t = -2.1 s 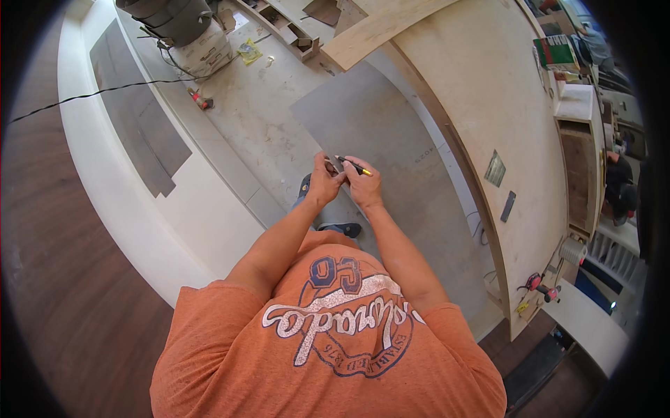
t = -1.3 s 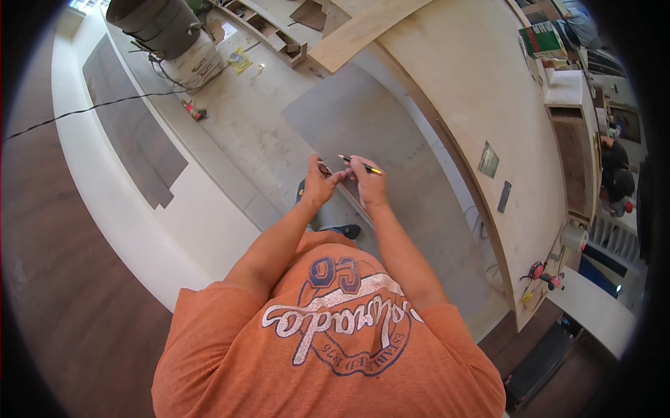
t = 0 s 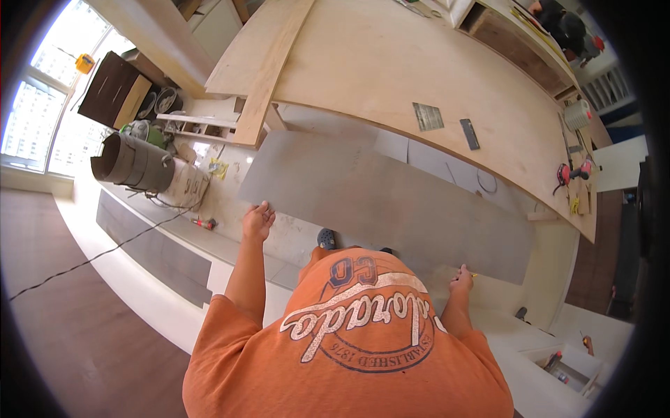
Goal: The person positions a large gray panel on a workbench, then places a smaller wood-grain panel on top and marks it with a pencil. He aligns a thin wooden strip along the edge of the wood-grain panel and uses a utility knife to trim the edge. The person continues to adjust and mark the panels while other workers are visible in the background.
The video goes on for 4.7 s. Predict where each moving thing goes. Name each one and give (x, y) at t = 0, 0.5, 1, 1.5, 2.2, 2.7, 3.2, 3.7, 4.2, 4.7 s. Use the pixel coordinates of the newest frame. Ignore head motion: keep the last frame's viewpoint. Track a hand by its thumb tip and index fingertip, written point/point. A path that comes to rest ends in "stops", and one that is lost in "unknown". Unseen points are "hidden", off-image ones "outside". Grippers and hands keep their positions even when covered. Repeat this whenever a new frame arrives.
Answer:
wood-grain laminate sheet with gray back: (387, 204) (384, 207) (389, 206) (417, 214) (393, 204) (392, 207) (394, 203) (407, 193) (394, 196) (389, 185)
black pencil with yellow end: (464, 277) (463, 278) (462, 279) (479, 276) (519, 266) (518, 268) (517, 269) (544, 261) (544, 263) (545, 249)
left hand: (265, 202)/(263, 203) (264, 214)/(265, 214) (266, 208)/(265, 209) (256, 208)/(255, 208) (264, 208)/(257, 205) (262, 209)/(256, 208) (258, 205)/(251, 203) (255, 191)/(246, 185) (257, 189)/(243, 176) (270, 187)/(227, 184)
right hand: (464, 263)/(461, 268) (462, 267)/(459, 269) (460, 267)/(458, 270) (482, 266)/(478, 274) (521, 255)/(518, 258) (519, 258)/(516, 263) (519, 258)/(517, 260) (544, 252)/(540, 255) (546, 253)/(542, 253) (543, 241)/(541, 245)

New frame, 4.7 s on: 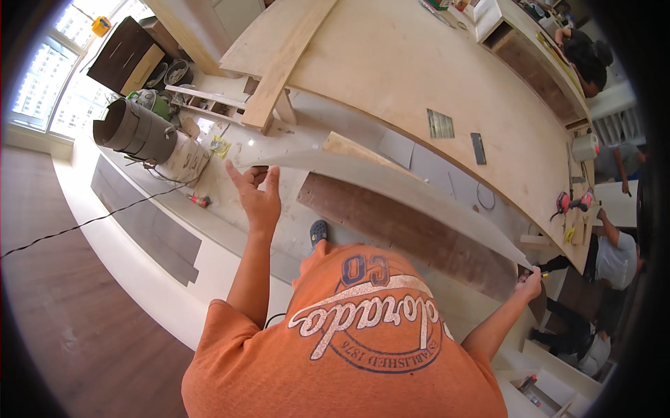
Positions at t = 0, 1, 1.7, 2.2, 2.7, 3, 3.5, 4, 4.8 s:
wood-grain laminate sheet with gray back: (396, 186) (400, 171) (368, 130) (375, 132) (383, 138) (382, 139) (392, 153) (389, 157) (394, 180)
black pencil with yellow end: (536, 273) (531, 261) (351, 194) (352, 189) (351, 185) (361, 182) (473, 173) (468, 196) (457, 168)
left hand: (277, 171)/(232, 162) (301, 165)/(295, 164) (306, 163)/(301, 162) (306, 161)/(301, 161) (310, 155)/(302, 156) (312, 152)/(303, 155) (312, 153)/(303, 156) (302, 162)/(297, 163) (277, 165)/(273, 140)
right hand: (536, 265)/(533, 268) (542, 250)/(529, 257) (351, 199)/(344, 189) (353, 192)/(345, 182) (351, 190)/(344, 178) (358, 182)/(353, 172) (462, 168)/(468, 155) (460, 196)/(464, 190) (445, 166)/(449, 164)

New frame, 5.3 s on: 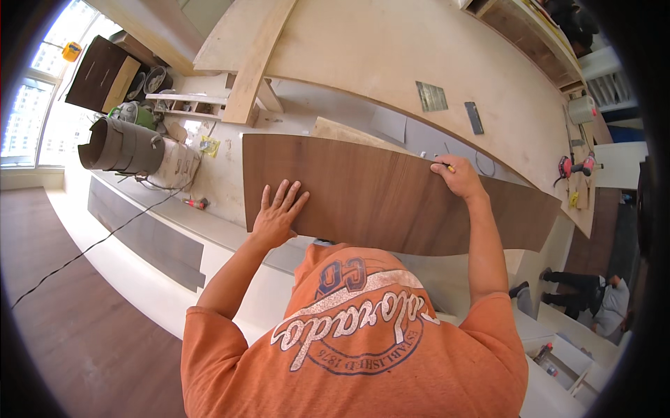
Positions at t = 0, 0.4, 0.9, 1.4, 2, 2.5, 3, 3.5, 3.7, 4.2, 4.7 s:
wood-grain laminate sheet with gray back: (398, 201) (395, 201) (392, 196) (392, 196) (392, 196) (382, 204) (421, 206) (431, 200) (433, 202) (418, 199) (402, 205)
black pencil with yellow end: (442, 163) (435, 168) (390, 181) (349, 154) (340, 163) (396, 206) (379, 223) (382, 180) (379, 173) (369, 192) (361, 212)
left hand: (294, 235)/(306, 194) (293, 230)/(311, 208) (293, 233)/(309, 212) (292, 232)/(309, 213) (294, 232)/(309, 213) (291, 228)/(306, 209) (306, 179)/(311, 176) (305, 172)/(312, 167) (305, 175)/(312, 171) (303, 198)/(309, 192) (301, 222)/(309, 210)
right hand: (436, 166)/(438, 162) (427, 171)/(429, 169) (385, 181)/(384, 172) (341, 154)/(344, 151) (335, 161)/(337, 157) (388, 204)/(384, 197) (368, 221)/(364, 211) (370, 180)/(365, 174) (366, 174)/(359, 172) (358, 195)/(351, 196) (349, 216)/(344, 218)

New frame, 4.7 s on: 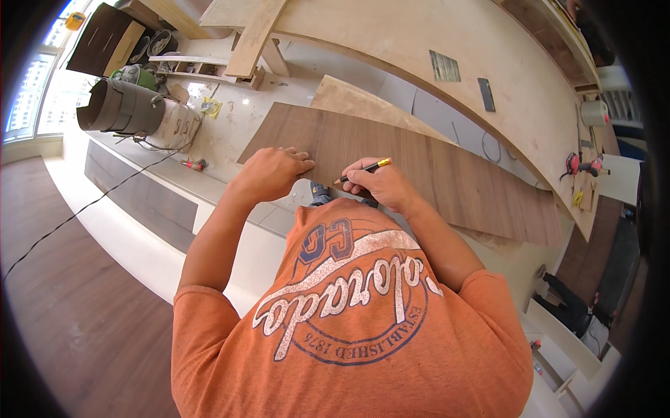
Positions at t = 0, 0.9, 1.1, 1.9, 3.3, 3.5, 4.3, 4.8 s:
wood-grain laminate sheet with gray back: (408, 167) (417, 171) (403, 163) (420, 168) (442, 56) (442, 52) (447, 54) (447, 54)
black pencil with yellow end: (363, 170) (388, 142) (470, 162) (478, 241) (502, 116) (488, 130) (333, 142) (406, 181)
long thin wooden strip: (259, 26) (259, 26) (259, 26) (259, 26) (259, 26) (259, 26) (259, 26) outside
left hand: (299, 177)/(309, 165) (293, 183)/(308, 164) (291, 176)/(305, 161) (279, 137)/(303, 130) (313, 20)/(327, 12) (314, 26)/(327, 20) (318, 134)/(319, 134) (261, 73)/(231, 46)
right hand: (350, 173)/(345, 176) (380, 135)/(373, 142) (462, 154)/(456, 157) (481, 230)/(479, 236) (501, 105)/(499, 112) (488, 118)/(484, 123) (339, 150)/(340, 148) (400, 185)/(400, 183)

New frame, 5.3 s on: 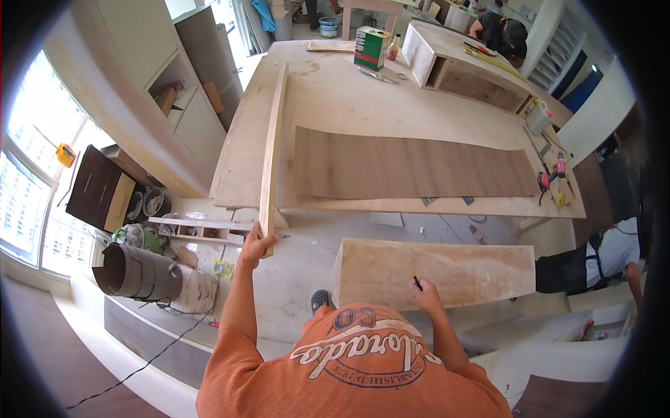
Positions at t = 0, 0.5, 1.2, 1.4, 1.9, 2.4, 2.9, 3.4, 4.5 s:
black pencil with yellow end: (418, 283) (421, 286) (290, 197) (276, 215) (340, 238) (400, 258) (432, 209) (409, 178) (414, 175)
long thin wooden strip: (272, 152) (278, 152) (282, 150) (265, 156) (270, 153) (290, 144) (323, 151) stops
left hand: (276, 239)/(267, 224) (280, 231)/(281, 227) (284, 237)/(283, 224) (259, 249)/(258, 232) (265, 238)/(265, 232) (294, 250)/(280, 235) (328, 253)/(300, 235) (304, 226)/(284, 212) (280, 185)/(275, 186)
right hand: (412, 286)/(413, 287) (412, 286)/(415, 293) (281, 199)/(289, 199) (267, 216)/(272, 221) (331, 250)/(333, 246) (398, 267)/(395, 269) (431, 217)/(432, 212) (410, 187)/(415, 180) (414, 185)/(423, 179)

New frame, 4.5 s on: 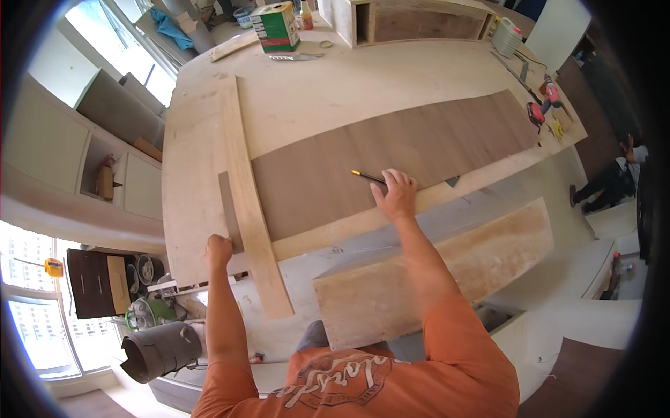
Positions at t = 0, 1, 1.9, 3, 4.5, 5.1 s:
long thin wooden strip: (244, 188) (244, 188) (244, 188) (242, 201) (268, 312) (270, 271)
silver utility knife: (293, 57) (290, 59) (257, 85) (201, 219) stops
left hand: (229, 241)/(225, 243) (286, 66)/(287, 60) (253, 102)/(251, 97) (286, 276)/(281, 275) (224, 333)/(193, 301) (288, 305)/(257, 289)
right hand: (375, 188)/(385, 174) (376, 197)/(388, 180) (377, 194)/(388, 176) (376, 276)/(379, 265) (354, 295)/(317, 270) (336, 282)/(336, 264)

